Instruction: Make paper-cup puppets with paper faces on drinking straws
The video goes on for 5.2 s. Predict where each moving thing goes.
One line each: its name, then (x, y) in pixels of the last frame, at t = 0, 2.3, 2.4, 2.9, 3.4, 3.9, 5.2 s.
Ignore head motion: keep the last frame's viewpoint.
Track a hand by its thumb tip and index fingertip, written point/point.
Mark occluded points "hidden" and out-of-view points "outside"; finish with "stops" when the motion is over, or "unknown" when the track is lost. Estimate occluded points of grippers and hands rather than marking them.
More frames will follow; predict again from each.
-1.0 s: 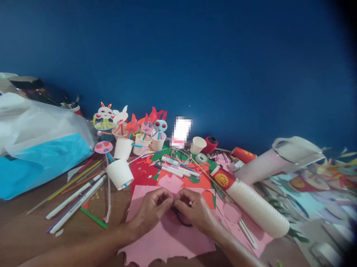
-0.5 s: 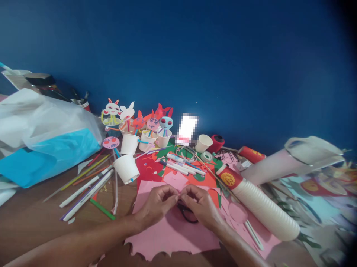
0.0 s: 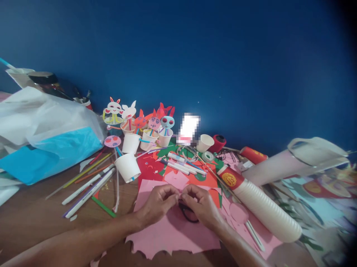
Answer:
paper-cup puppet with pink face on blue straw: (126, 164) (138, 170) (143, 173) (148, 165) (149, 164) stops
small pink paper strip: (180, 195) (184, 188) (184, 189) (182, 189) (183, 188) (180, 194) (177, 187)
left hand: (179, 197)/(179, 201) (138, 168)/(138, 171) (144, 168)/(146, 170) (148, 159)/(153, 160) (144, 156)/(150, 155) (179, 190)/(172, 206) (174, 181)/(173, 190)
right hand: (183, 195)/(184, 200) (186, 188)/(186, 192) (186, 188)/(186, 193) (185, 188)/(185, 193) (186, 188)/(186, 192) (184, 192)/(184, 196) (214, 174)/(212, 176)

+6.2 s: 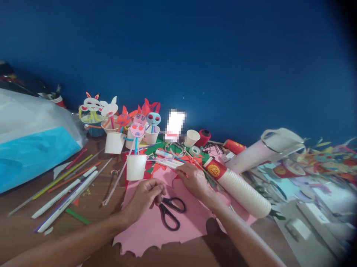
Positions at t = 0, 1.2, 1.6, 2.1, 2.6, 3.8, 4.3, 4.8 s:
white marker with dark blue cap: (167, 163) (186, 177) (186, 180) (181, 185) (186, 183) (204, 180) (195, 183) (186, 186)
small pink paper strip: (165, 189) hidden hidden hidden hidden (174, 181) (177, 178) hidden
left hand: (162, 186)/(164, 193) (165, 189)/(167, 193) (168, 197)/(171, 202) (171, 212)/(173, 217) (174, 210)/(180, 215) (173, 184)/(171, 193) (172, 180)/(177, 181) (170, 198)/(175, 200)
right hand: (179, 172)/(175, 172) (199, 169)/(197, 168) (200, 170)/(198, 169) (174, 191)/(171, 191) (175, 185)/(173, 194) (188, 174)/(188, 169) (185, 182)/(181, 173) (182, 181)/(179, 175)

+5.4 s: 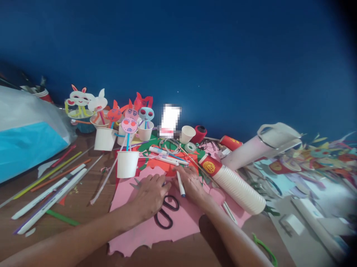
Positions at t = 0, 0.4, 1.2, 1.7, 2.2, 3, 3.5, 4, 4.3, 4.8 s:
white marker with dark blue cap: (180, 183) (189, 173) (186, 177) (186, 177) (187, 177) (187, 175) (189, 174) (193, 173) (191, 175) (187, 176)
left hand: (162, 190)/(169, 187) (163, 192)/(164, 195) (163, 191)/(169, 188) (163, 191)/(168, 189) (162, 191)/(168, 188) (163, 191)/(169, 187) stops
right hand: (176, 178)/(172, 170) (183, 172)/(177, 170) (178, 177)/(180, 179) (178, 177)/(179, 180) (179, 176)/(180, 179) (180, 176)/(180, 179) (181, 175)/(181, 179) (184, 172)/(184, 176) (182, 174)/(183, 178) (186, 175)/(180, 165)

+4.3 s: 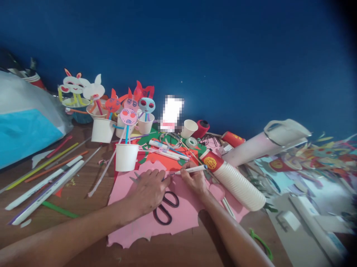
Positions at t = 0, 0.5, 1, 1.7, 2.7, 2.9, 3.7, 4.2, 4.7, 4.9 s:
white marker with dark blue cap: (191, 170) (188, 171) (182, 170) (186, 172) (176, 179) (182, 173) (186, 161) stops
left hand: (163, 185)/(169, 181) (164, 184)/(170, 180) (161, 183)/(170, 173) (160, 185)/(171, 167) (162, 196)/(175, 176) (165, 195)/(178, 167) (79, 153)/(85, 151) (92, 163)/(98, 160) (104, 179)/(112, 176) (118, 184)/(126, 183)
right hand: (183, 170)/(183, 173) (186, 170)/(181, 160) (186, 171)/(179, 161) (183, 171)/(181, 172) (170, 184)/(168, 182) (182, 172)/(179, 175) (177, 176)/(178, 177) (177, 176)/(176, 178) (173, 173)/(169, 174) (174, 174)/(170, 174)

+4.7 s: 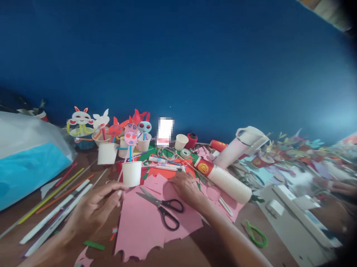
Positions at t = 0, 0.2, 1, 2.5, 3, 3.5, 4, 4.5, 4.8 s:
white marker with dark blue cap: (184, 170) (184, 170) (183, 181) stops
white glue stick: (157, 160) (157, 160) (157, 160) (157, 160) (157, 159) (164, 161) (158, 200) (154, 186) (154, 192)
left hand: (122, 191)/(126, 189) (135, 192)/(140, 192) (159, 194)/(164, 196) (158, 191)/(156, 198) (158, 192)/(155, 198) (155, 189)/(157, 193) (161, 200)/(166, 209) (157, 199)/(162, 204) (160, 205)/(165, 211)
right hand: (174, 182)/(171, 183) (175, 182)/(172, 184) (174, 174)/(171, 176) (172, 161)/(169, 163) (164, 161)/(164, 160) (173, 158)/(171, 156) (159, 178)/(155, 177) (160, 172)/(157, 180) (157, 183)/(158, 187)

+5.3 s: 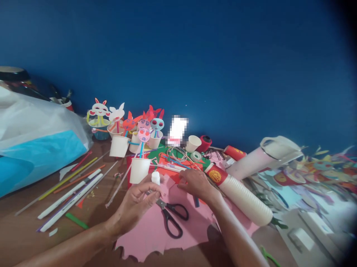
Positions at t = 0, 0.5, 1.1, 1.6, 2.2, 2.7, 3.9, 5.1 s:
white glue stick: (156, 179) (150, 179) (148, 180) (148, 178) (150, 178) (149, 178) (185, 168) (166, 185)
left hand: (160, 193)/(162, 198) (152, 186)/(155, 190) (150, 184)/(152, 187) (151, 185)/(155, 187) (151, 184)/(157, 184) (150, 182)/(155, 183) (153, 180)/(157, 183) (154, 191)/(163, 180)
right hand: (180, 181)/(181, 177) (151, 197)/(156, 192) (154, 193)/(154, 190) (159, 185)/(152, 194) (166, 178)/(154, 204) (168, 177)/(154, 205) (197, 163)/(192, 164) (166, 191)/(167, 182)

